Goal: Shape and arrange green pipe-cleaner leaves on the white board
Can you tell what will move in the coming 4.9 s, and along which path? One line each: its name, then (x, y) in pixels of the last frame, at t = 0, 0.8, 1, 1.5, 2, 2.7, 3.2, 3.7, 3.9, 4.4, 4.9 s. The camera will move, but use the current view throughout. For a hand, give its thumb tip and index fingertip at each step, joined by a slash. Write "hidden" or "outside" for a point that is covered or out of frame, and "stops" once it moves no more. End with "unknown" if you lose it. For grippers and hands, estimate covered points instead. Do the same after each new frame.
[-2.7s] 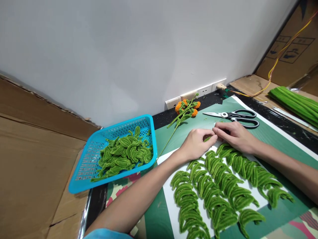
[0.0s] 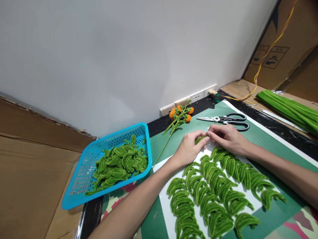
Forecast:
green pipe-cleaner leaf: (200, 139) (200, 139) (197, 136) (196, 138) (195, 140) (194, 140) (198, 146) (195, 141) (197, 144) (197, 138) (196, 136)
left hand: (211, 138)/(211, 141) (211, 137)/(212, 138) (207, 134)/(208, 137) (211, 136)/(208, 143) (210, 138)/(209, 146) (211, 139)/(206, 150) (209, 141)/(211, 145) (207, 136)/(210, 142) (207, 138)/(209, 142) (207, 132)/(209, 137) (209, 133)/(208, 143)
right hand: (207, 133)/(213, 141) (208, 133)/(211, 139) (209, 134)/(204, 132) (213, 135)/(207, 135) (211, 136)/(208, 139) (208, 137)/(208, 142) (207, 137)/(214, 145) (206, 132)/(209, 139) (206, 132)/(215, 142) (209, 130)/(210, 134) (209, 132)/(212, 139)

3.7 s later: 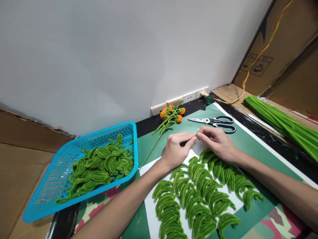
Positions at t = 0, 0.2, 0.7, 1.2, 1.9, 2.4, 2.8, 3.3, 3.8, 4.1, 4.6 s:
green pipe-cleaner leaf: (184, 143) (187, 147) (187, 140) (186, 139) (187, 138) (186, 138) (186, 140) (192, 134) (196, 133) (197, 135) (198, 130)
left hand: (197, 139)/(199, 145) (197, 141)/(199, 145) (196, 135)/(199, 140) (198, 136)/(197, 147) (198, 135)/(201, 143) (203, 138)/(201, 146) (198, 138)/(200, 145) (197, 133)/(199, 134) (202, 138)/(198, 145) (205, 141)/(195, 149) (201, 136)/(197, 143)
right hand: (196, 135)/(199, 142) (195, 136)/(204, 145) (199, 133)/(200, 138) (199, 135)/(202, 142) (201, 135)/(202, 140) (201, 136)/(201, 141) (195, 136)/(200, 144) (200, 129)/(204, 135) (200, 127)/(205, 134) (196, 131)/(207, 140) (200, 127)/(208, 138)

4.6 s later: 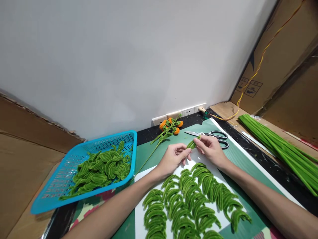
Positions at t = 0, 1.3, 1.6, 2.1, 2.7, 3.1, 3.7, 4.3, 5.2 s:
green pipe-cleaner leaf: (192, 144) (188, 147) (190, 145) (189, 147) (190, 146) (186, 144) (187, 150) (182, 148) (180, 149)
left hand: (193, 149)/(191, 156) (194, 151)/(187, 158) (193, 149)/(185, 158) (193, 151)/(185, 161) (194, 153)/(190, 160) (192, 149)/(189, 156) (192, 153)/(191, 159) (190, 146)/(190, 149) (191, 148)/(191, 148)
right hand: (193, 141)/(201, 152) (191, 144)/(186, 142) (192, 140)/(189, 141) (191, 145)/(187, 145) (190, 148)/(184, 145) (193, 146)/(189, 138) (194, 149)/(184, 145) (193, 149)/(190, 149) (192, 148)/(194, 154)

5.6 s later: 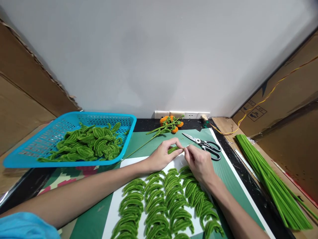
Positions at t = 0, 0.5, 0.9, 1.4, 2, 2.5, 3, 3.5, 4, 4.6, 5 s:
green pipe-cleaner leaf: (173, 149) (173, 151) (176, 155) (184, 150) (177, 151) (174, 159) (173, 165) (176, 164) (179, 161) (178, 164) (176, 167)
left hand: (184, 150)/(181, 152) (183, 151)/(181, 153) (183, 153)/(181, 155) (186, 145)/(185, 148) (181, 152)/(179, 152) (181, 146)/(179, 152) (180, 147)/(179, 152) (180, 147)/(178, 152) (181, 164)/(181, 159) (180, 160)/(182, 161) (181, 160)/(179, 165)
right hand: (186, 149)/(188, 159) (183, 148)/(190, 160) (182, 148)/(191, 159) (187, 145)/(192, 157) (185, 153)/(184, 153) (181, 157)/(177, 155) (178, 162)/(172, 164) (187, 156)/(176, 155) (184, 154)/(181, 155) (187, 149)/(187, 152) (186, 150)/(186, 152)

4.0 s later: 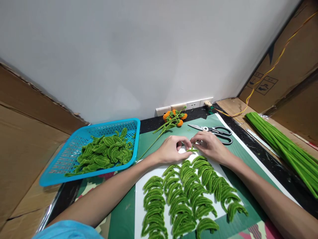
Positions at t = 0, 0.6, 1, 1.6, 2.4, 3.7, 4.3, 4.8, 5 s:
green pipe-cleaner leaf: (189, 152) (189, 155) (187, 158) (188, 160) (187, 165) stops
left hand: (192, 154)/(191, 150) (190, 151)/(192, 151) (191, 151)/(190, 156) (191, 155)/(192, 155) (189, 140)/(192, 139) (159, 176)/(157, 179) (161, 185)/(161, 182) (149, 183)/(157, 177) (151, 182)/(159, 174)
right hand: (193, 144)/(190, 146) (195, 139)/(195, 141) (195, 140)/(195, 142) (194, 142)/(194, 142) (195, 141)/(195, 142) (198, 141)/(198, 142) (199, 143)/(199, 144) (199, 144)/(196, 140) (200, 143)/(196, 139)

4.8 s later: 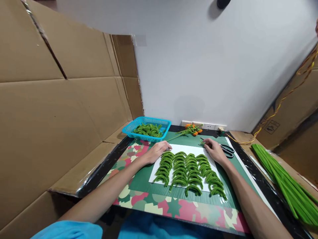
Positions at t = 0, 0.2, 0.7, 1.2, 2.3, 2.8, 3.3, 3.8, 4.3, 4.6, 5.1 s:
left hand: (169, 144)/(172, 150) (170, 144)/(173, 149) (169, 143)/(174, 147) (171, 146)/(176, 148) (173, 152)/(179, 144) (174, 151)/(180, 143) (172, 147)/(179, 140) (172, 147)/(175, 135) (183, 170)/(189, 151) (182, 165)/(188, 149) (179, 167)/(189, 148)
right hand: (204, 144)/(203, 143) (206, 145)/(203, 143) (208, 141)/(204, 139) (208, 139)/(205, 136) (208, 139)/(207, 139) (204, 137)/(205, 132) (208, 135)/(205, 132) (202, 140)/(197, 136) (182, 166)/(179, 164) (186, 162)/(183, 159) (185, 160)/(179, 159)

